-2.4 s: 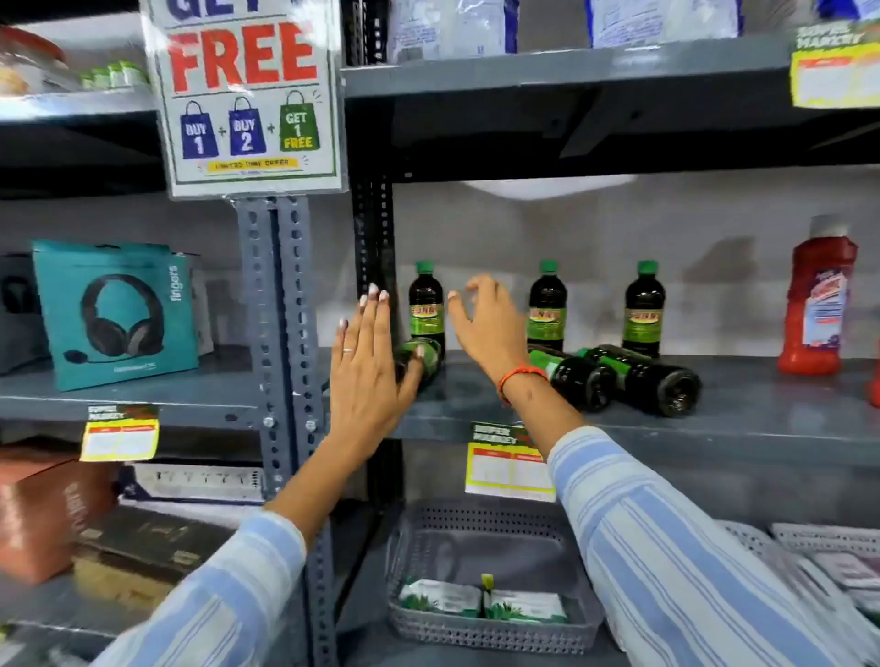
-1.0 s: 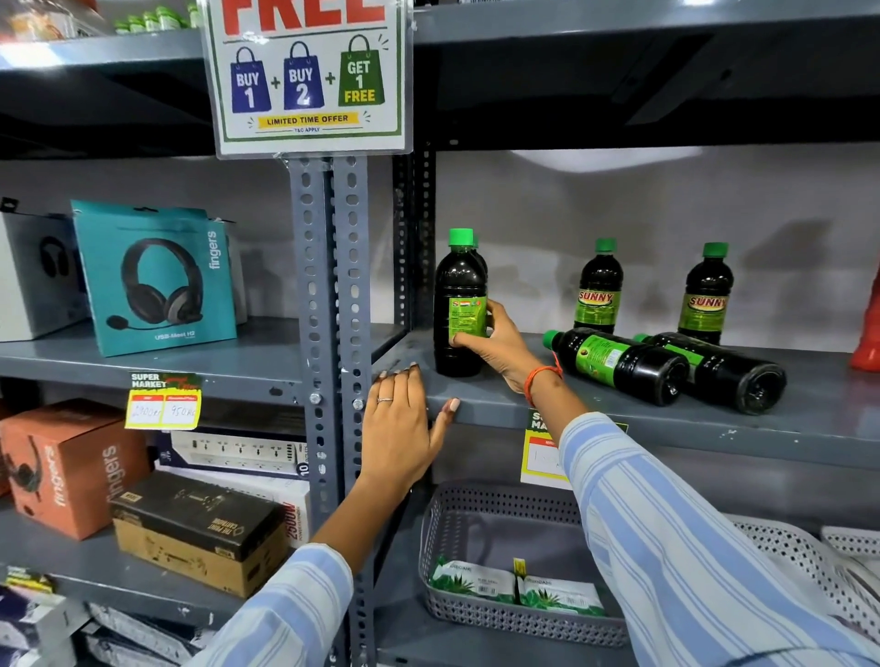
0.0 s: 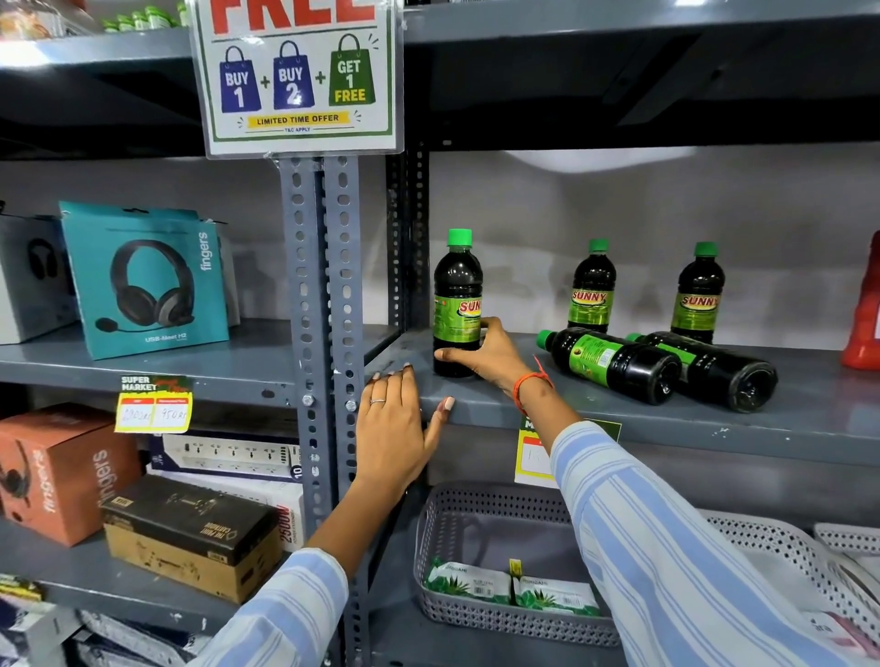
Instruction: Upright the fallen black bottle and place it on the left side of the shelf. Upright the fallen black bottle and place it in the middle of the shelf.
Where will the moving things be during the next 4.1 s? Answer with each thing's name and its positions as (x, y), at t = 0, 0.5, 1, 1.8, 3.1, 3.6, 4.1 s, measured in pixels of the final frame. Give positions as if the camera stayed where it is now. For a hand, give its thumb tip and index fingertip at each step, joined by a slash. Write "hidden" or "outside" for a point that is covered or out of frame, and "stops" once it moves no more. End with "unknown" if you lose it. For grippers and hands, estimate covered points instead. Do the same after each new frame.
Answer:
black bottle with green cap and label: (609, 362) (609, 362) (609, 362) (609, 362) (616, 316) stops
left hand: (444, 394)/(402, 378) (444, 394)/(402, 379) (445, 395)/(401, 378) (444, 395)/(396, 368) (588, 392)/(535, 398) (584, 393)/(536, 405) (584, 393)/(535, 398)
right hand: (437, 356)/(467, 328) (428, 360)/(463, 332) (430, 358)/(450, 334) (420, 371)/(436, 344) (599, 348)/(632, 322) (598, 358)/(640, 338) (600, 361)/(630, 347)

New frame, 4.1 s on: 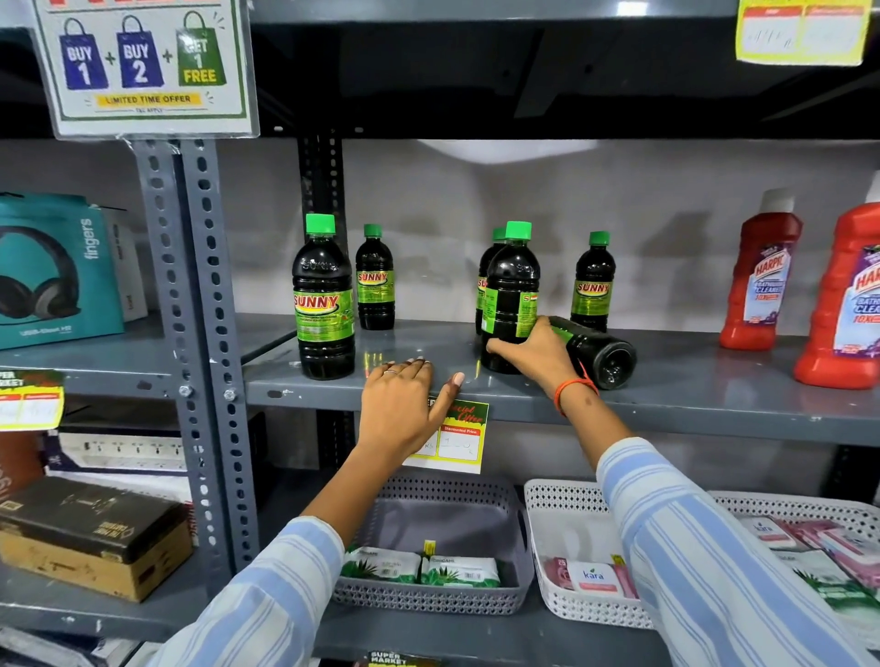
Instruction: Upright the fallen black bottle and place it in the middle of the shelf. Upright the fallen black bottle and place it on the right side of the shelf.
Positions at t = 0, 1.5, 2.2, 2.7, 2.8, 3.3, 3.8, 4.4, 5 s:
black bottle with green cap and label: (591, 352) (591, 352) (591, 352) (591, 352) (591, 352) (574, 354) (612, 310) (630, 312) (628, 310)
left hand: (456, 375)/(422, 382) (458, 372)/(420, 389) (457, 377)/(421, 386) (459, 376)/(420, 380) (460, 372)/(422, 361) (590, 397)/(547, 338) (603, 401)/(564, 393) stops
right hand: (483, 344)/(518, 331) (484, 344)/(515, 331) (471, 349)/(504, 332) (471, 349)/(499, 337) (491, 318)/(522, 317) (562, 343)/(588, 352) (613, 339)/(636, 317) (628, 352)/(658, 327) (616, 364)/(622, 353)

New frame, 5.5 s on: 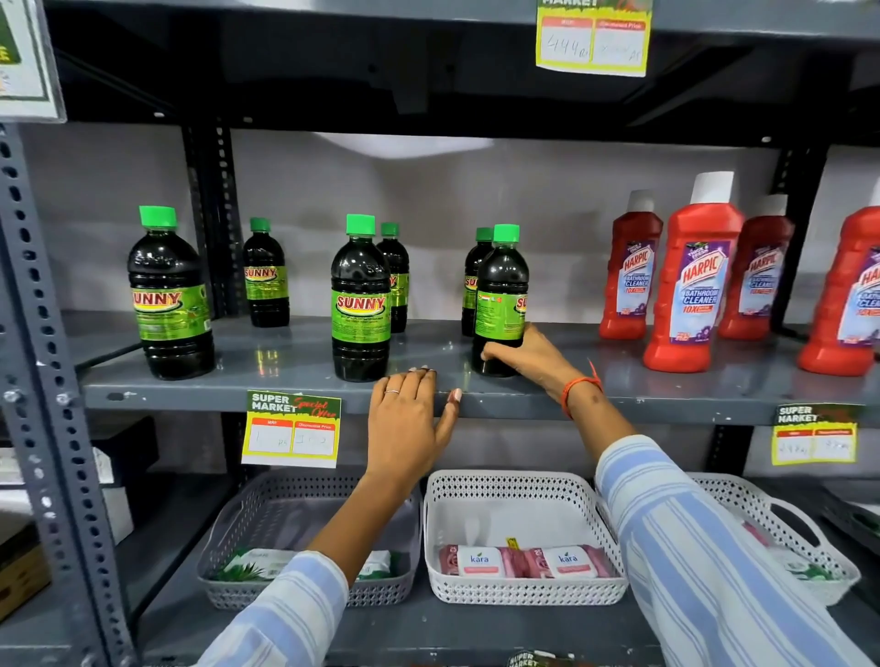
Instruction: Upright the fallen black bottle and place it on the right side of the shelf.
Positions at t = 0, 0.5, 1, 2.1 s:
left hand: (450, 393)/(425, 383) (452, 392)/(426, 381) (452, 391)/(426, 380) (509, 382)/(483, 357)
right hand: (474, 355)/(483, 349) (474, 353)/(491, 341) (476, 356)/(492, 339) (514, 317)/(498, 328)

